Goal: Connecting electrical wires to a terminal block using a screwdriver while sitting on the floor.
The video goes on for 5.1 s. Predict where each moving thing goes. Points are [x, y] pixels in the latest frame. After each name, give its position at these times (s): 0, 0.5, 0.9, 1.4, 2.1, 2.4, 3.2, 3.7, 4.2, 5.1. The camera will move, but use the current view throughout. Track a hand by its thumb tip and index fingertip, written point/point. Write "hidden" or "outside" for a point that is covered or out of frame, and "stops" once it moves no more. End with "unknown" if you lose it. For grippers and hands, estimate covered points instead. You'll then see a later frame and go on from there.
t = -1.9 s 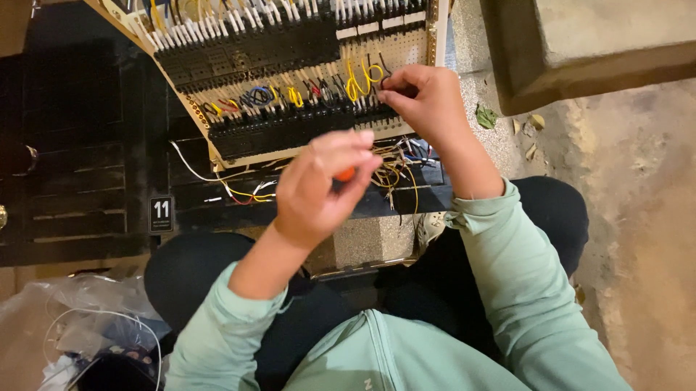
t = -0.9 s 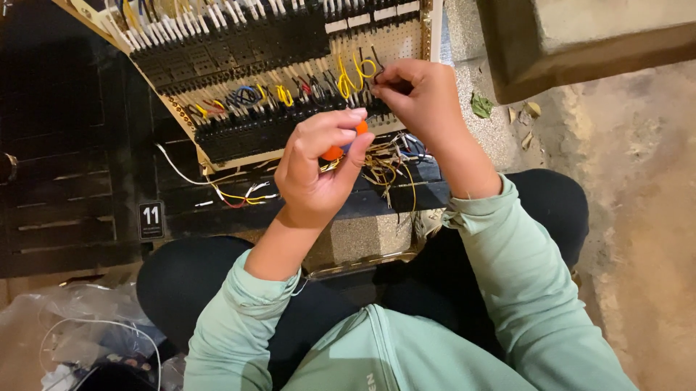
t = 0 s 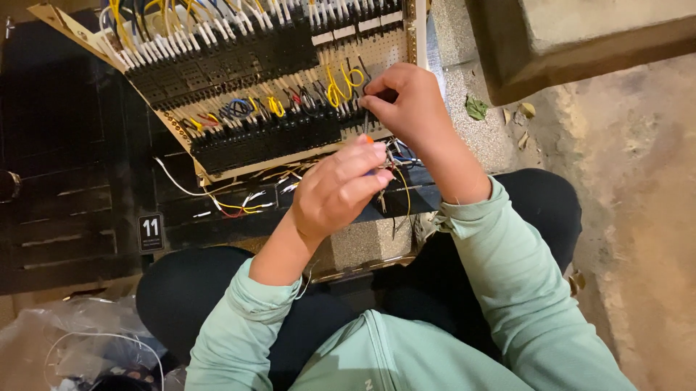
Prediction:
orange and blue screwdriver: [369, 142] [374, 160] [378, 163] [377, 157] [377, 160] [377, 157] [375, 154] [368, 148] [372, 156] [376, 154]
left hand: [389, 173]/[382, 173] [402, 202]/[410, 197] [403, 187]/[420, 195] [406, 198]/[413, 195] [405, 203]/[414, 201] [406, 198]/[416, 195] [404, 193]/[411, 191] [391, 179]/[394, 185] [396, 185]/[406, 194] [393, 183]/[413, 185]
right hand: [367, 102]/[370, 97] [369, 103]/[371, 98] [369, 103]/[371, 97] [369, 105]/[372, 100] [369, 105]/[371, 98] [369, 104]/[370, 99] [368, 102]/[369, 95] [369, 105]/[373, 70] [368, 105]/[373, 88] [373, 101]/[369, 73]

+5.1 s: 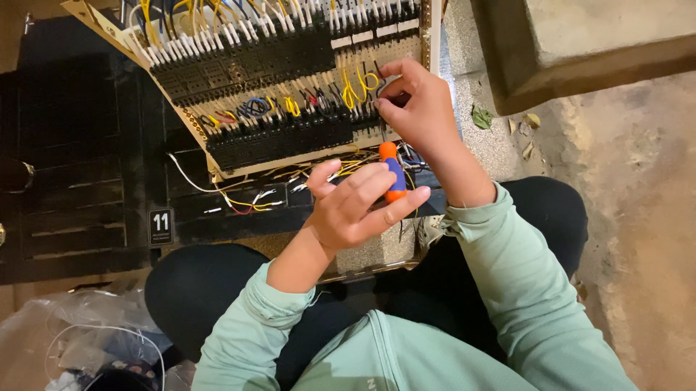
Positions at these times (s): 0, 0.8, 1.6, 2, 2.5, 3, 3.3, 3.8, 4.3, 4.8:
orange and blue screwdriver: [389, 155] [386, 149] [393, 141] [387, 154] [384, 145] [380, 332] [377, 353] [185, 175] [196, 132] [220, 208]
terminal block rack: [295, 73] [295, 73] [295, 73] [295, 73] [295, 73] [295, 73] [309, 58] [299, 67] [300, 78] [301, 77]
short black wire: [382, 78] [381, 75] [382, 77] [376, 80] [373, 80] [362, 86] stops
left hand: [404, 184]/[426, 186] [406, 177]/[426, 175] [412, 191]/[434, 177] [412, 194]/[437, 182] [404, 179]/[432, 174] outside outside [203, 148]/[195, 138] [206, 130]/[196, 118] [277, 182]/[283, 183]
right hand: [385, 105]/[382, 77] [389, 100]/[389, 76] [384, 105]/[385, 83] [384, 104]/[386, 82] [383, 105]/[384, 82] [432, 58]/[462, 30] [415, 67]/[450, 29] [410, 70]/[422, 59] [405, 82]/[421, 67] [335, 180]/[333, 171]

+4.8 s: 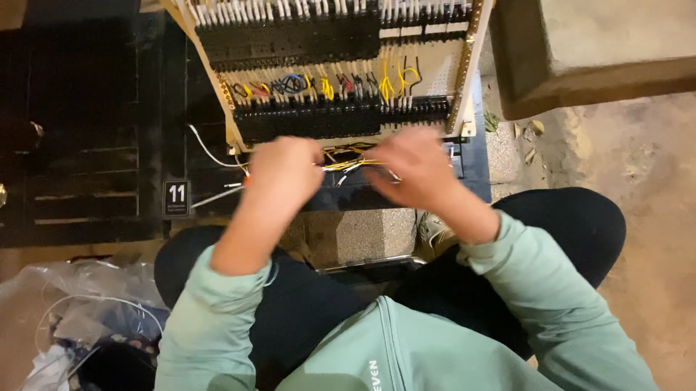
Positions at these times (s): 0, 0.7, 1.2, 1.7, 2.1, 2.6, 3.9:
orange and blue screwdriver: [246, 182] [218, 190] [261, 182] [279, 164] [261, 147] [266, 129] [460, 65]
short yellow wire with white ends: hidden hidden hidden hidden [343, 157] [338, 111] [442, 74]
bunch of loose wires: [355, 161] [343, 157] [349, 151] [359, 155] [359, 150] [356, 149] [428, 165]
left hand: [305, 162]/[310, 163] [295, 165]/[286, 166] [315, 144]/[316, 148] [339, 139]/[333, 150] [326, 156]/[315, 153] [298, 120]/[300, 97] [458, 87]/[459, 73]
right hand: [371, 164]/[371, 155] [356, 162]/[364, 167] [366, 152]/[366, 152] [374, 149]/[371, 146] [373, 148]/[371, 144] [368, 161]/[373, 143] [441, 80]/[441, 85]

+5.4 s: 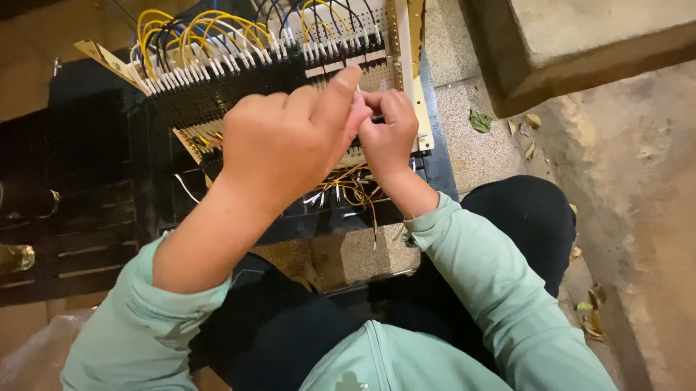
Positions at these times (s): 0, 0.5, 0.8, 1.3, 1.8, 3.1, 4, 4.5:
orange and blue screwdriver: hidden [343, 83] [339, 80] [336, 78] [327, 71] [338, 79] [293, 118] [271, 137]
left hand: [355, 93]/[347, 48] [332, 94]/[350, 18] [344, 85]/[335, 17] [349, 83]/[337, 21] [357, 86]/[366, 28] [354, 97]/[375, 41] [366, 101]/[397, 58] [252, 132]/[223, 91]
right hand: [358, 105]/[362, 106] [358, 97]/[355, 102] [357, 102]/[354, 100] [358, 91]/[355, 88] [352, 93]/[353, 94] [358, 92]/[366, 106] [348, 96]/[351, 91] [367, 127]/[363, 106]

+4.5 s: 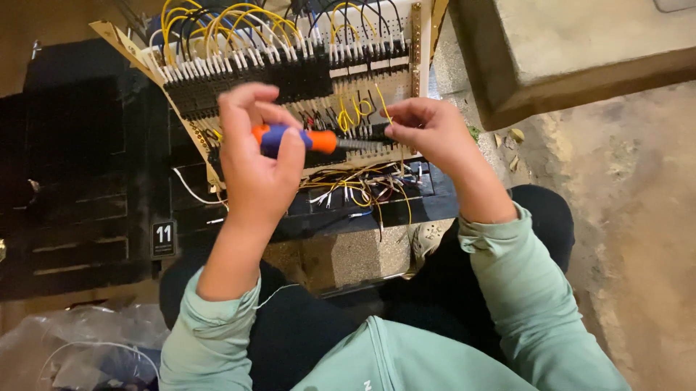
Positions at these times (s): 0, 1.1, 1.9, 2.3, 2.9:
orange and blue screwdriver: [313, 140] hidden [367, 160] [367, 149] [373, 152]
short yellow wire with white ends: [385, 109] [396, 86] [386, 91] [381, 92] [394, 93]
left hand: [293, 133]/[273, 92] [366, 113]/[368, 105] [373, 90]/[368, 87] [379, 106]/[374, 107] [383, 108]/[382, 108]
right hand: [389, 135]/[384, 115] [390, 103]/[395, 94] [394, 112]/[395, 105] [394, 122]/[390, 112] [397, 114]/[396, 108]

